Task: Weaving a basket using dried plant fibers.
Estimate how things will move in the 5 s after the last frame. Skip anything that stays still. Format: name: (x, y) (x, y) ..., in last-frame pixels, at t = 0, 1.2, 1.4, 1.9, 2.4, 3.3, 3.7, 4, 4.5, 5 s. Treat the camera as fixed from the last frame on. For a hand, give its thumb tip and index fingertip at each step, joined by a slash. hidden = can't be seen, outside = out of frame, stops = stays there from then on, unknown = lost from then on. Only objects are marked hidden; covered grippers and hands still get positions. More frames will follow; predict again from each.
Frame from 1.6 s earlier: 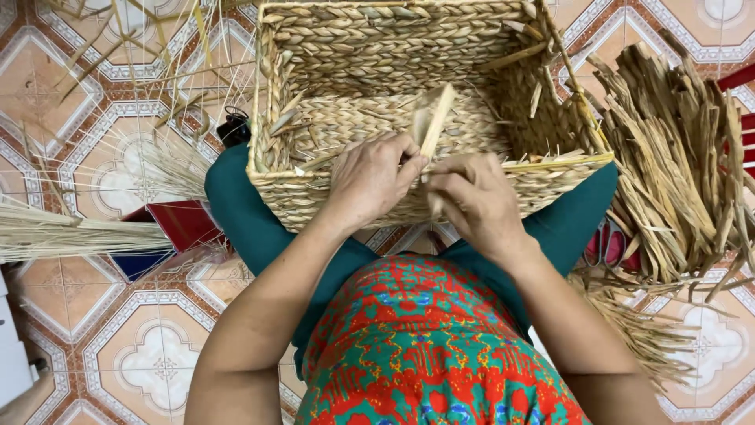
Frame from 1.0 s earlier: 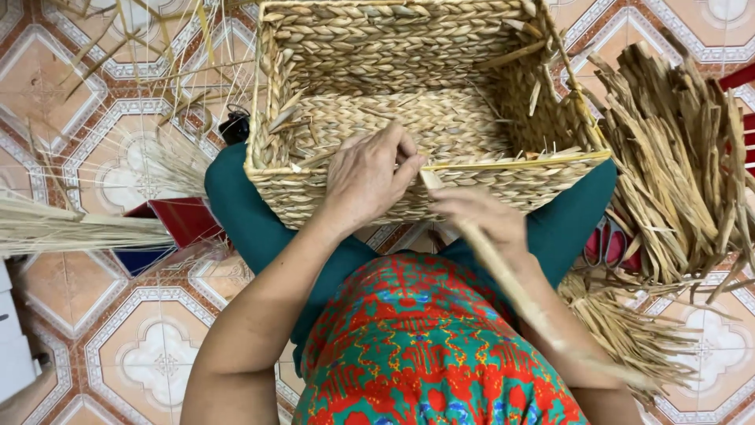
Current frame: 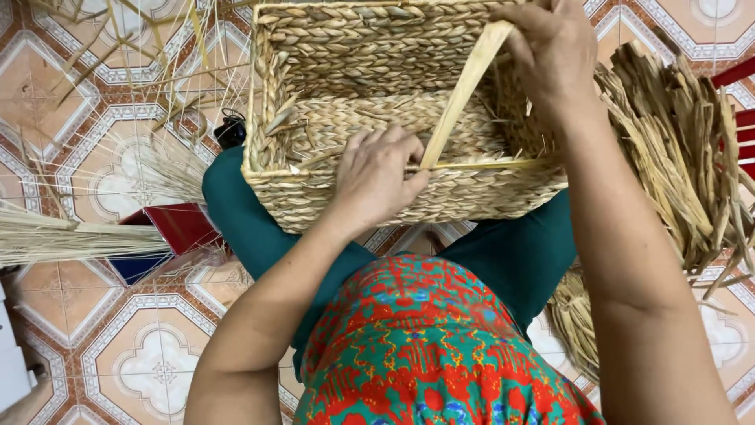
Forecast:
flat dried fiber strip: (486, 47) (432, 122) (434, 122) (495, 292) (567, 201) (503, 60) (479, 66) (464, 72) (440, 120) (528, 261)
left hand: (427, 177)/(419, 158) (426, 159)/(414, 160) (427, 162)/(414, 159) (426, 161)/(411, 160) (422, 180)/(433, 164) (444, 172)/(434, 159) (441, 180)/(425, 152) (436, 181)/(427, 149) (438, 160)/(428, 161) (441, 164)/(424, 158)
right hand: (508, 29)/(501, 8) (471, 161)/(469, 132) (437, 201)/(438, 189) (454, 233)/(438, 206) (532, 213)/(507, 218) (513, 48)/(507, 45) (482, 49)/(469, 59) (463, 63)/(455, 79) (491, 149)/(488, 125) (583, 308)/(574, 295)

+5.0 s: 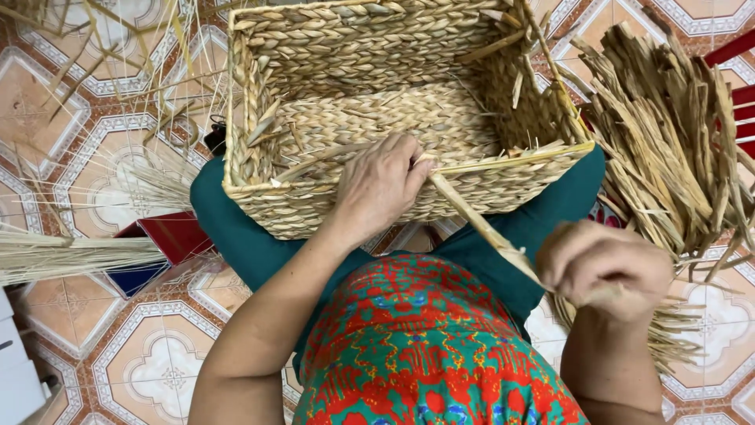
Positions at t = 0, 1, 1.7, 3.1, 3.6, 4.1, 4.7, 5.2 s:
flat dried fiber strip: (519, 260) (473, 87) (472, 70) (438, 144) (481, 259) (503, 278) (448, 72) (457, 95)
left hand: (430, 163)/(412, 158) (432, 172)/(426, 165) (445, 176)/(427, 163) (428, 160)/(417, 166) (431, 157)/(416, 163) (431, 180)/(437, 169) (442, 179)/(424, 166) (436, 182)/(426, 165)
right hand: (575, 306)/(566, 293) (456, 113)/(462, 93) (478, 58)/(467, 61) (475, 209)/(476, 203) (466, 213)/(459, 193) (474, 255)/(467, 238) (465, 74)/(449, 44) (463, 78)/(455, 77)

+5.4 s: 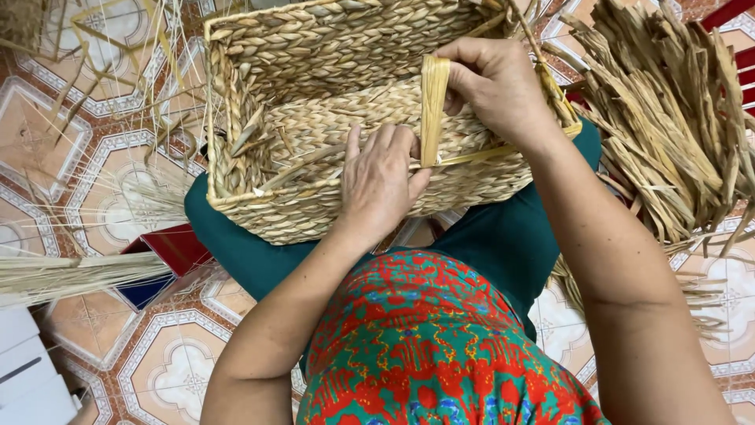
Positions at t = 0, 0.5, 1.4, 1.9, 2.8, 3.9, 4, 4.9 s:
flat dried fiber strip: (434, 80) (429, 123) (515, 223) (522, 222) (451, 85) (436, 117) (438, 122) (526, 188)
left hand: (428, 172)/(411, 150) (428, 171)/(416, 152) (422, 163)/(417, 153) (420, 173)/(431, 153) (446, 171)/(429, 160) (428, 152)/(415, 157) (425, 150)/(415, 155) (425, 159)/(420, 150)
right hand: (439, 65)/(430, 66) (432, 109)/(418, 114) (477, 211)/(466, 185) (465, 192)/(458, 181) (458, 70)/(449, 72) (485, 147)/(477, 123) (467, 178)/(457, 160) (514, 187)/(508, 182)

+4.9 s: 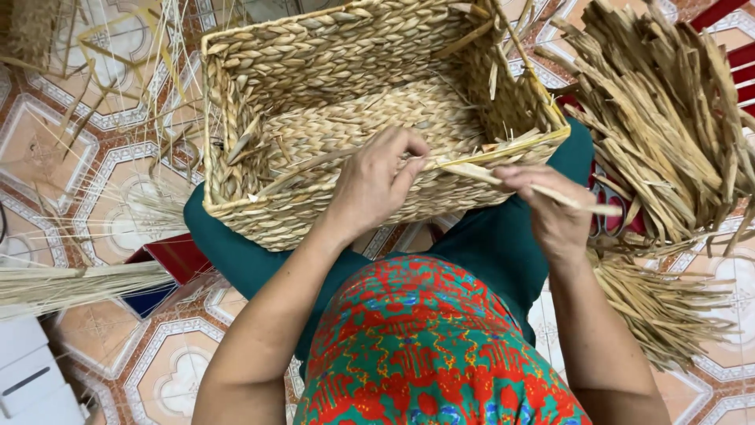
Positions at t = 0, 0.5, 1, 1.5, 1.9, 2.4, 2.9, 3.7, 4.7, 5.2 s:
flat dried fiber strip: (525, 187) (507, 200) (439, 62) (447, 62) (438, 61) (425, 77) (434, 90) (437, 108) (435, 149) (457, 192)
left hand: (421, 160)/(416, 151) (433, 169)/(435, 156) (436, 155)/(427, 151) (437, 155)/(421, 154) (433, 153)/(418, 153) (427, 141)/(416, 154) (437, 161)/(421, 154) (438, 174)/(426, 153) (432, 155)/(417, 160) (430, 157)/(412, 160)
right hand: (513, 185)/(506, 180) (479, 178)/(478, 171) (455, 133)/(451, 117) (470, 161)/(473, 168) (454, 164)/(455, 169) (642, 92)/(701, 48) (442, 76)/(433, 66) (441, 101)/(434, 100) (447, 189)/(446, 165) (490, 212)/(486, 185)

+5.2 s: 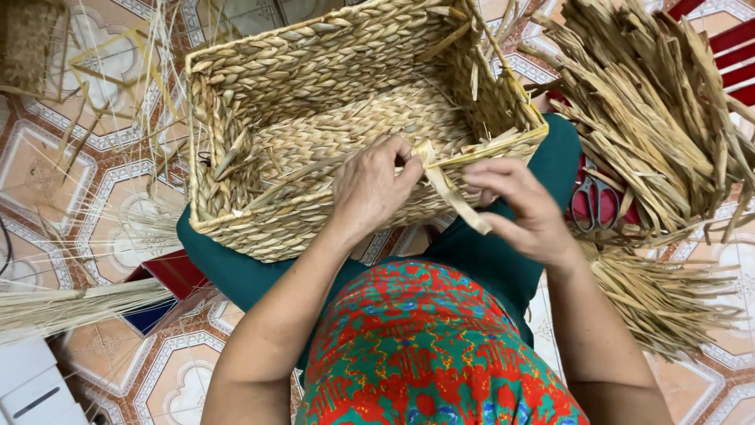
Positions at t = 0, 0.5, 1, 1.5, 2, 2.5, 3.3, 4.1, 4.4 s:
flat dried fiber strip: (448, 191) (485, 193) (428, 82) (441, 99) (433, 119) (435, 124) (447, 184) (477, 189) (479, 205)
left hand: (419, 159)/(402, 162) (421, 177)/(435, 159) (421, 147)/(412, 156) (441, 161)/(430, 151) (441, 170)/(420, 137) (426, 155)/(417, 160) (426, 153)/(413, 163) (424, 154)/(413, 147) (430, 174)/(439, 155)
right hand: (480, 209)/(475, 183) (517, 212)/(510, 212) (439, 74)/(433, 51) (447, 84)/(439, 82) (441, 126)/(437, 120) (452, 153)/(443, 146) (458, 210)/(462, 206) (467, 197)/(466, 191) (491, 207)/(490, 202)

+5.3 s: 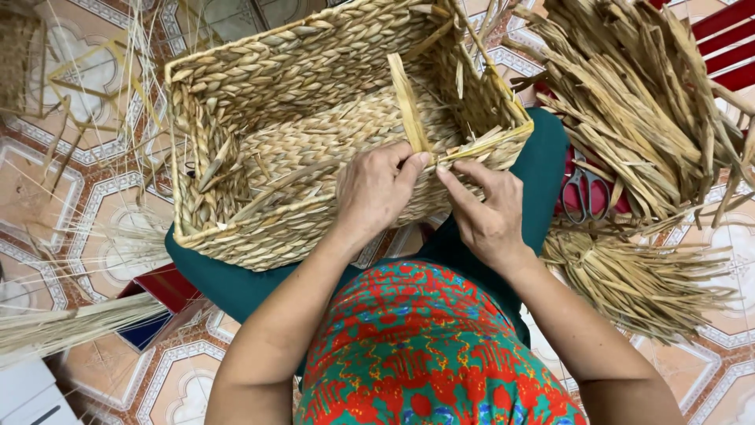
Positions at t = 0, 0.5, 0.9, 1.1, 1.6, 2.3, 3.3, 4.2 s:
flat dried fiber strip: (407, 104) (406, 101) (397, 108) (412, 103) (434, 117) (433, 133) (428, 137) (473, 163)
left hand: (425, 154)/(416, 159) (425, 154)/(415, 156) (421, 150)/(412, 151) (422, 142)/(416, 149) (443, 164)/(435, 145) (440, 164)/(418, 135) (417, 148)/(409, 129) (432, 160)/(424, 145)
right hand: (456, 196)/(440, 172) (444, 190)/(436, 159) (457, 182)/(449, 158) (460, 122)/(438, 104) (444, 112)/(434, 106) (445, 137)/(433, 123) (454, 172)/(454, 158) (472, 166)/(465, 158)

